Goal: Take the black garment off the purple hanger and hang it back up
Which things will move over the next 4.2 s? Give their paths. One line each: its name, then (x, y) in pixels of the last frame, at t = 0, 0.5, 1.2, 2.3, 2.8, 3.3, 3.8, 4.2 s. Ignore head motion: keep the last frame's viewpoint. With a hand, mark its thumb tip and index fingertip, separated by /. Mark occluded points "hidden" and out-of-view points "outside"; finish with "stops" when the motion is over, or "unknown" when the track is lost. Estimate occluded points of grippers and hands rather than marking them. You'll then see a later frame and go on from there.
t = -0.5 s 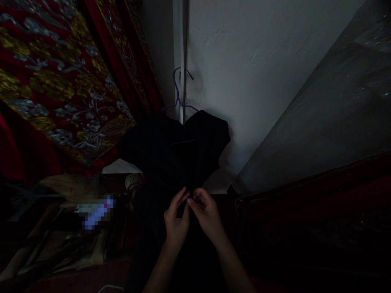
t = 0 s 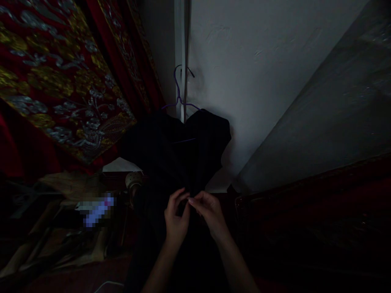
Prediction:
black garment: (177, 186) (177, 185) (181, 185) (174, 193) (178, 215) (197, 208) (174, 201) (175, 197)
left hand: (188, 201)/(184, 190) (186, 199)/(180, 189) (176, 144)/(176, 130) (143, 160)/(144, 166) (188, 162)/(189, 164) (203, 201)/(200, 201) (144, 163)/(139, 164) (148, 135)/(148, 134)
right hand: (189, 198)/(194, 204) (191, 190)/(188, 200) (188, 130)/(184, 140) (189, 173)/(187, 182) (184, 170)/(181, 167) (216, 159)/(220, 158) (200, 130)/(208, 140) (202, 135)/(210, 145)

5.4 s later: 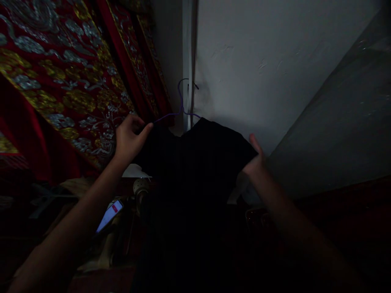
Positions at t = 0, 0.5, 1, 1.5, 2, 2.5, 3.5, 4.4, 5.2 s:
black garment: (188, 195) (181, 212) (175, 216) (190, 199) (183, 191) (188, 192) (192, 192) (194, 195) (179, 206)
purple wire hanger: (184, 121) (159, 145) (171, 184) (212, 134) (193, 125) (193, 125) (198, 123) stops
left hand: (150, 124)/(145, 125) (154, 134)/(160, 128) (200, 163)/(196, 149) (149, 163)/(149, 161) (190, 175)/(180, 180) (185, 175)/(183, 181) (197, 205)/(199, 200) (193, 151)/(197, 138) (139, 174)/(138, 178)
right hand: (257, 126)/(229, 135) (217, 169)/(202, 176) unknown

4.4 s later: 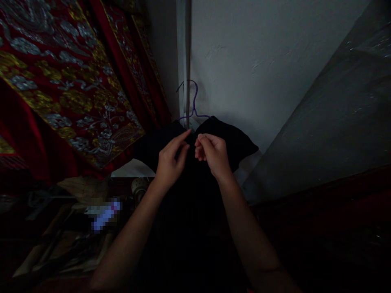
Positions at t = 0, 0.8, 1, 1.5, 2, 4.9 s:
black garment: (189, 191) (176, 203) (179, 215) (189, 223) (192, 207) (195, 191)
left hand: (189, 149)/(193, 137) (136, 173)/(135, 177) (149, 177)/(150, 178) (190, 182)/(195, 175) (177, 184)/(175, 183) (168, 123)/(172, 118)
right hand: (198, 134)/(196, 146) (191, 185)/(189, 197) (193, 190)/(193, 199) (195, 193)/(193, 197) (219, 139)/(212, 135) (242, 139)/(239, 150)

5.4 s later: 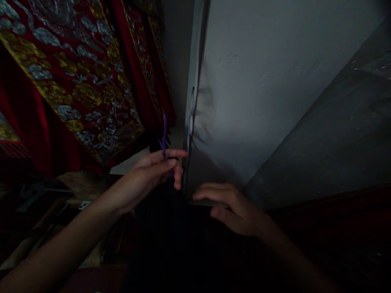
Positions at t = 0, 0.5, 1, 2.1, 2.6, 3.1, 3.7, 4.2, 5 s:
black garment: (168, 216) (176, 198) (189, 194) (185, 195) (184, 193) (190, 195) (186, 196) (188, 197) (195, 197)
purple wire hanger: (165, 153) (156, 144) (192, 122) (194, 125) stops
left hand: (178, 159)/(186, 157) (152, 144)/(150, 143) (183, 176)/(190, 165) (184, 200)/(186, 201) (185, 164)/(184, 165) (192, 143)/(190, 144) (181, 147)/(178, 151) (184, 144)/(182, 147) (194, 180)/(190, 174)
right hand: (207, 202)/(194, 198) (215, 138)/(215, 141) (251, 137)/(249, 137) (188, 204)/(189, 209) (195, 205)/(197, 212) (198, 164)/(200, 153) (186, 139)/(189, 147) (189, 135)/(190, 143) (276, 124)/(268, 134)

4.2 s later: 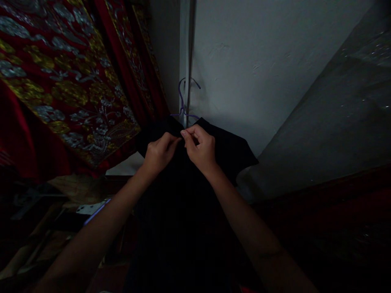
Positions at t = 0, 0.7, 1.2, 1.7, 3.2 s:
black garment: (185, 194) (191, 193) (183, 196) hidden (176, 205)
left hand: (178, 141)/(177, 145) (190, 176)/(187, 170) (150, 130)/(154, 135) unknown
right hand: (182, 131)/(184, 139) (269, 116)/(261, 126) (243, 173)/(238, 172) (195, 179)/(187, 177) (204, 138)/(202, 142)

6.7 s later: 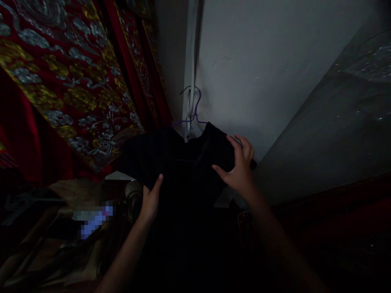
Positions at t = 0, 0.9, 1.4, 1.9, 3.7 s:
black garment: (185, 195) (181, 196) (180, 195) (191, 194) (179, 206)
left hand: (162, 174)/(155, 169) (188, 213)/(186, 201) (197, 210)/(201, 207) unknown
right hand: (212, 163)/(223, 140) (195, 202)/(196, 214) (198, 199)/(199, 208) (199, 135)/(198, 145) (193, 182)/(192, 190)

